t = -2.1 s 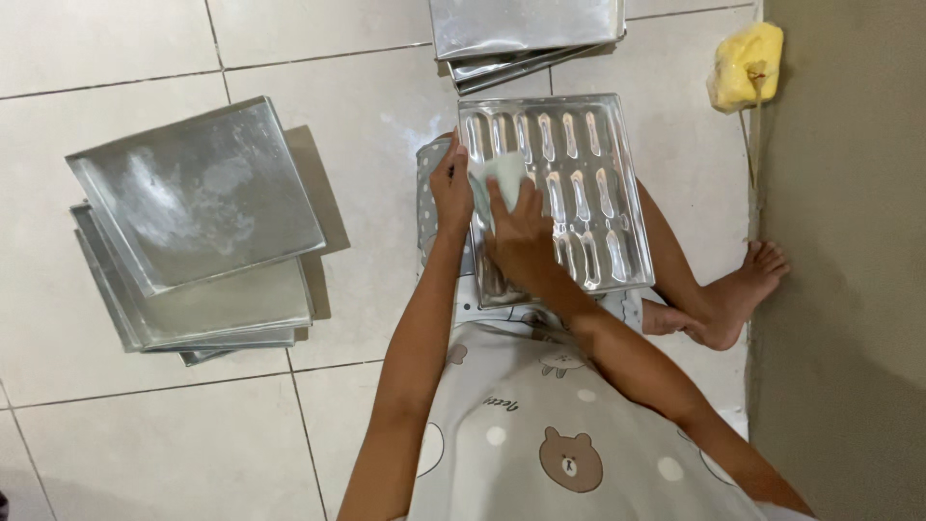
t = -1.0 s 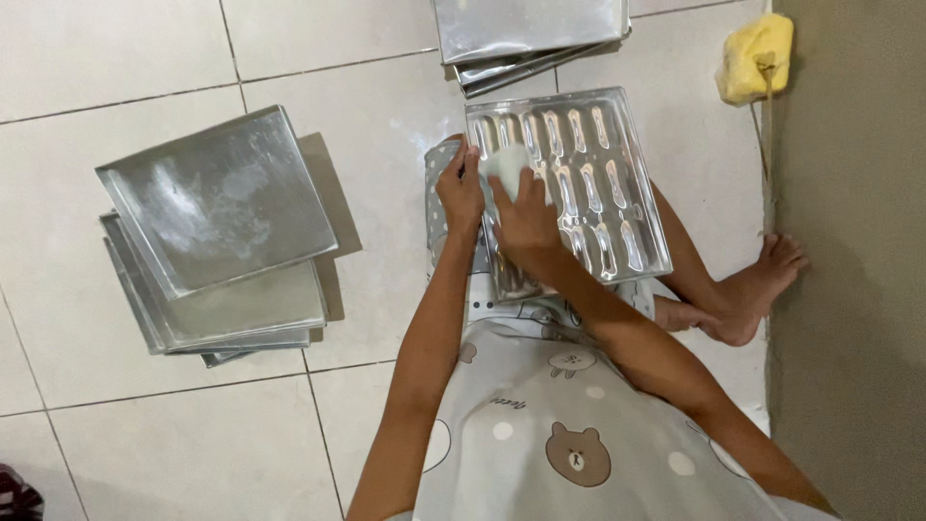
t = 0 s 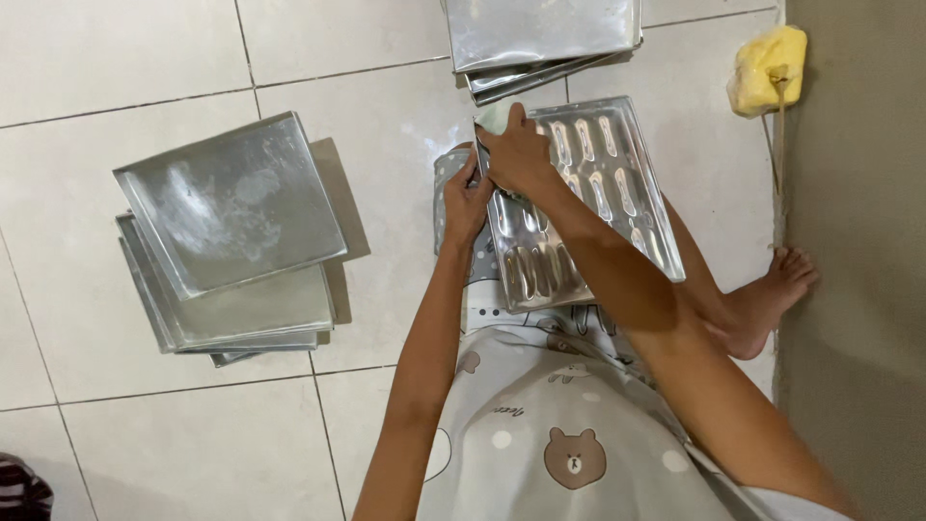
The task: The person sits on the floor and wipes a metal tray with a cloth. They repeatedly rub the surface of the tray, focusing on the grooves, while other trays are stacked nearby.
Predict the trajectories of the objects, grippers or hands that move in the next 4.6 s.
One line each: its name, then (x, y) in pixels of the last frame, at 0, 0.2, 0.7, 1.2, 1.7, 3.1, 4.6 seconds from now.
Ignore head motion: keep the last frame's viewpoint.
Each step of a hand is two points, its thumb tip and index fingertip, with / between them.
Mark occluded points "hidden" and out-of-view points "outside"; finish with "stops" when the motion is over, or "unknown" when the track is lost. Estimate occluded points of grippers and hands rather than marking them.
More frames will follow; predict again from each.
grooved metal baking tray: (574, 201) (577, 203) (575, 207) (576, 205) (572, 209) (545, 199) (550, 197)
pale green cloth: (499, 119) (503, 116) (615, 115) (509, 133) (622, 127) (598, 120) (536, 166)
left hand: (496, 171)/(477, 144) (495, 173)/(478, 147) (496, 177)/(480, 150) (490, 169)/(478, 145) (491, 171)/(478, 148) (481, 182)/(453, 148) (477, 183)/(456, 151)
right hand: (490, 164)/(480, 133) (496, 166)/(488, 131) (597, 144)/(594, 123) (496, 175)/(496, 145) (600, 162)/(604, 134) (581, 162)/(583, 125) (519, 215)/(521, 177)

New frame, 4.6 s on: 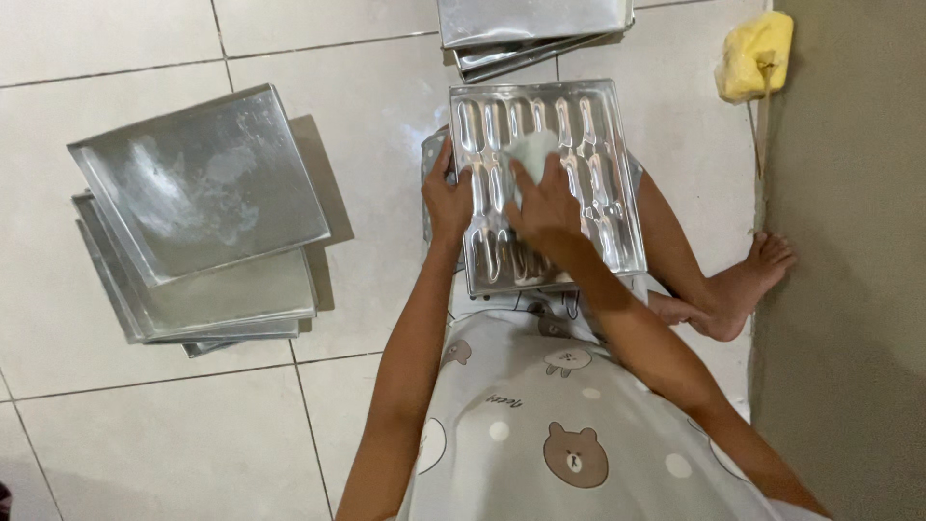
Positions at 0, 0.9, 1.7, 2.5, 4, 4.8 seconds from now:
pale green cloth: (531, 153) (498, 195) (485, 171) (490, 122) (534, 88) (549, 109)
left hand: (470, 170)/(448, 136) (449, 155)/(448, 135) (447, 155)/(447, 136) (453, 153)/(446, 137) (479, 168)/(446, 137) (476, 170)/(444, 138)
right hand: (513, 203)/(515, 165) (495, 234)/(480, 209) (480, 211)/(466, 187) (490, 173)/(486, 155) (523, 135)/(521, 120) (546, 156)/(544, 139)

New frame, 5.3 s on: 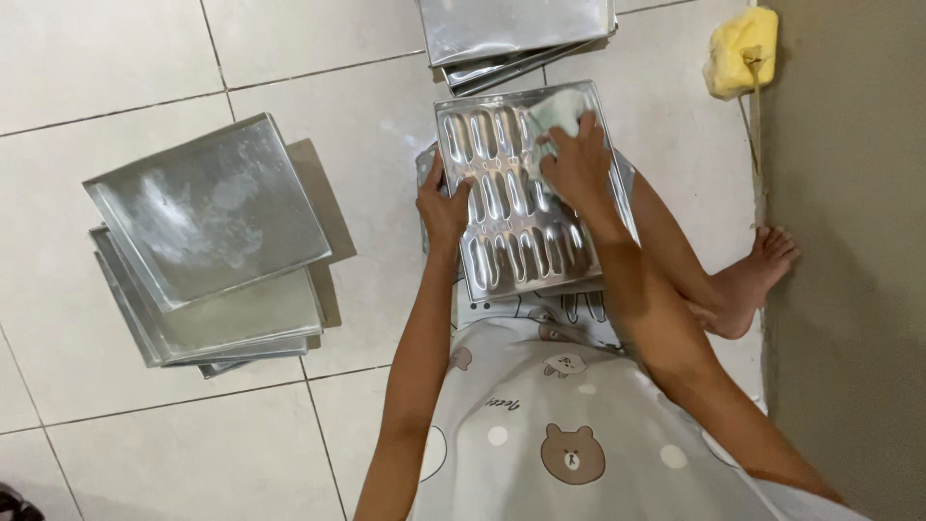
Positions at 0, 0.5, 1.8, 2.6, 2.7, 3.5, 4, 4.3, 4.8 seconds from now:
pale green cloth: (557, 114) (586, 194) (563, 181) (534, 211) (531, 191) (501, 149) (491, 210) (464, 121) (484, 197)
left hand: (470, 181)/(437, 153) (470, 182)/(439, 150) (471, 181)/(440, 152) (470, 182)/(440, 150) (470, 181)/(440, 149) (468, 178)/(439, 145) (443, 167)/(438, 151) stops
right hand: (551, 161)/(547, 145) (588, 230)/(576, 203) (563, 221)/(558, 196) (540, 249)/(533, 230) (536, 227)/(531, 211) (497, 185)/(489, 163) (494, 259)/(477, 228) (468, 169)/(449, 130) (484, 246)/(464, 199)

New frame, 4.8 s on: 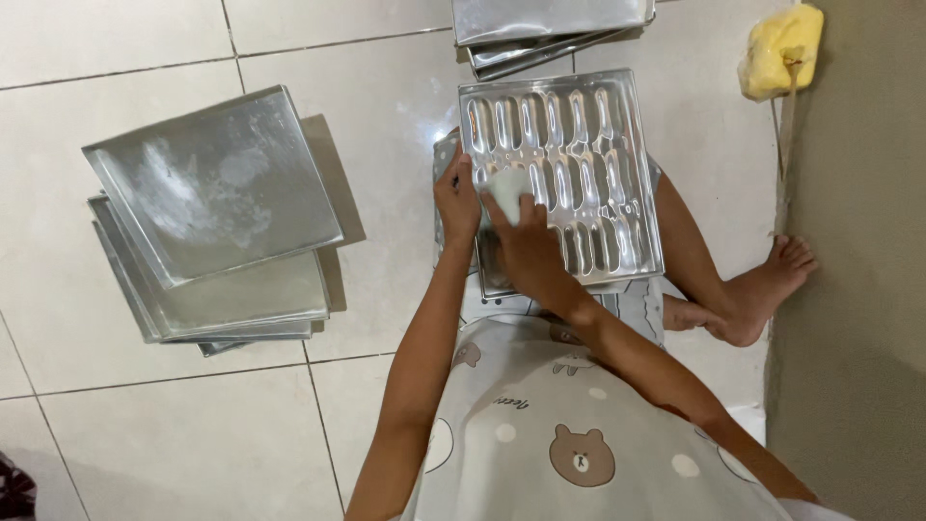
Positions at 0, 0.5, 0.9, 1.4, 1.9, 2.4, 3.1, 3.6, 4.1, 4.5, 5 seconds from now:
pale green cloth: (506, 191) (508, 189) (503, 97) (519, 179) (546, 199) (569, 115) (597, 131) (603, 108) (607, 189) (585, 138) (583, 100)
left hand: (464, 157)/(461, 141) (465, 158)/(461, 141) (464, 157)/(460, 141) (468, 158)/(462, 141) (480, 166)/(461, 139) stops
right hand: (502, 241)/(485, 192) (510, 236)/(492, 192) (498, 147)/(485, 107) (515, 223)/(502, 185) (547, 238)/(530, 203) (566, 157)/(559, 123) (589, 170)/(584, 136) (599, 140)/(592, 114) (596, 220)/(590, 192) (584, 182)/(575, 151) (587, 147)/(574, 121)

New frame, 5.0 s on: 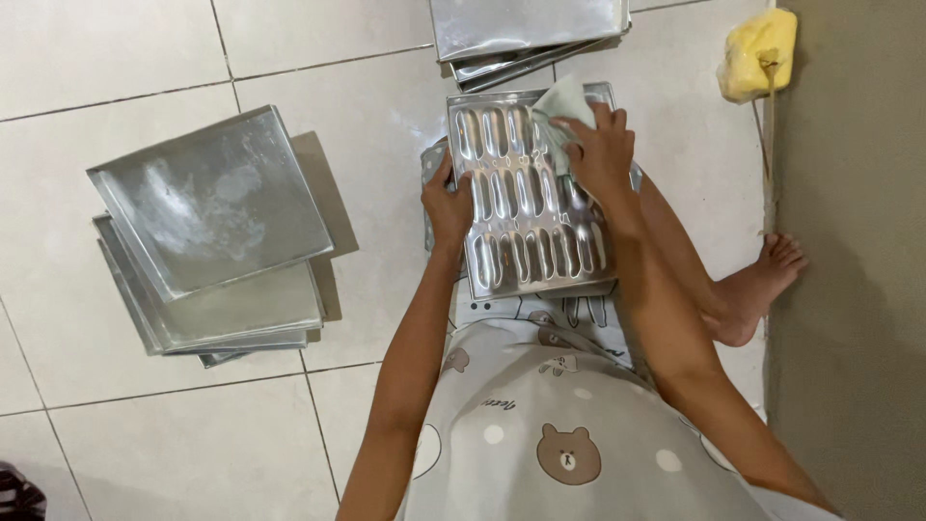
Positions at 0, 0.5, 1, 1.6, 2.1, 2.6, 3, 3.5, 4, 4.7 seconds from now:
pale green cloth: (561, 109) (504, 201) (502, 265) (492, 177) (570, 113) (585, 177) (587, 155) (584, 119) (584, 192) (586, 164)
left hand: (469, 175)/(449, 148) (454, 162)/(449, 147) (451, 165)/(450, 152) (456, 164)/(445, 152) (466, 168)/(450, 150) (466, 176)/(449, 152) stops
right hand: (568, 153)/(553, 130) (519, 225)/(507, 216) (528, 277)/(517, 276) (519, 211)/(510, 202) (564, 148)/(570, 98) (574, 215)/(582, 159) (583, 181)/(597, 129) (579, 145)/(594, 97) (574, 230)/(585, 179) (585, 148)/(601, 122)

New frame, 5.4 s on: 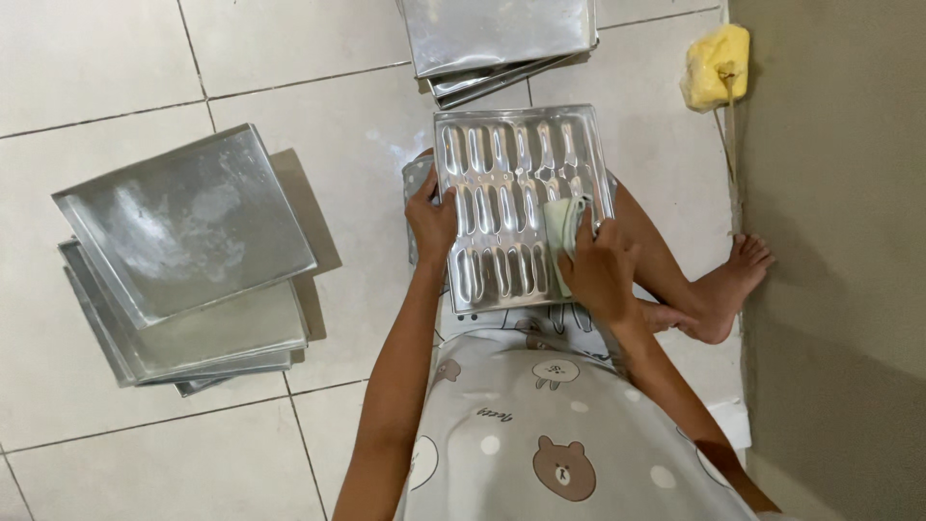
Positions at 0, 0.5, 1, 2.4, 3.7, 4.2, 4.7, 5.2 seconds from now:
pale green cloth: (564, 229) (544, 176) (526, 128) (478, 127) hidden hidden hidden (478, 196)
left hand: (455, 191)/(438, 165) (454, 189)/(435, 163) (453, 189)/(436, 163) (448, 188)/(434, 160) (496, 229)/(473, 184) (474, 172)/(458, 121) (490, 249)/(477, 203) (478, 137)/(458, 87)
right hand: (561, 250)/(591, 206) (547, 201)/(567, 158) (524, 155)/(549, 113) (473, 157)/(490, 95) (590, 194)/(586, 176) (597, 199)/(599, 173) stops

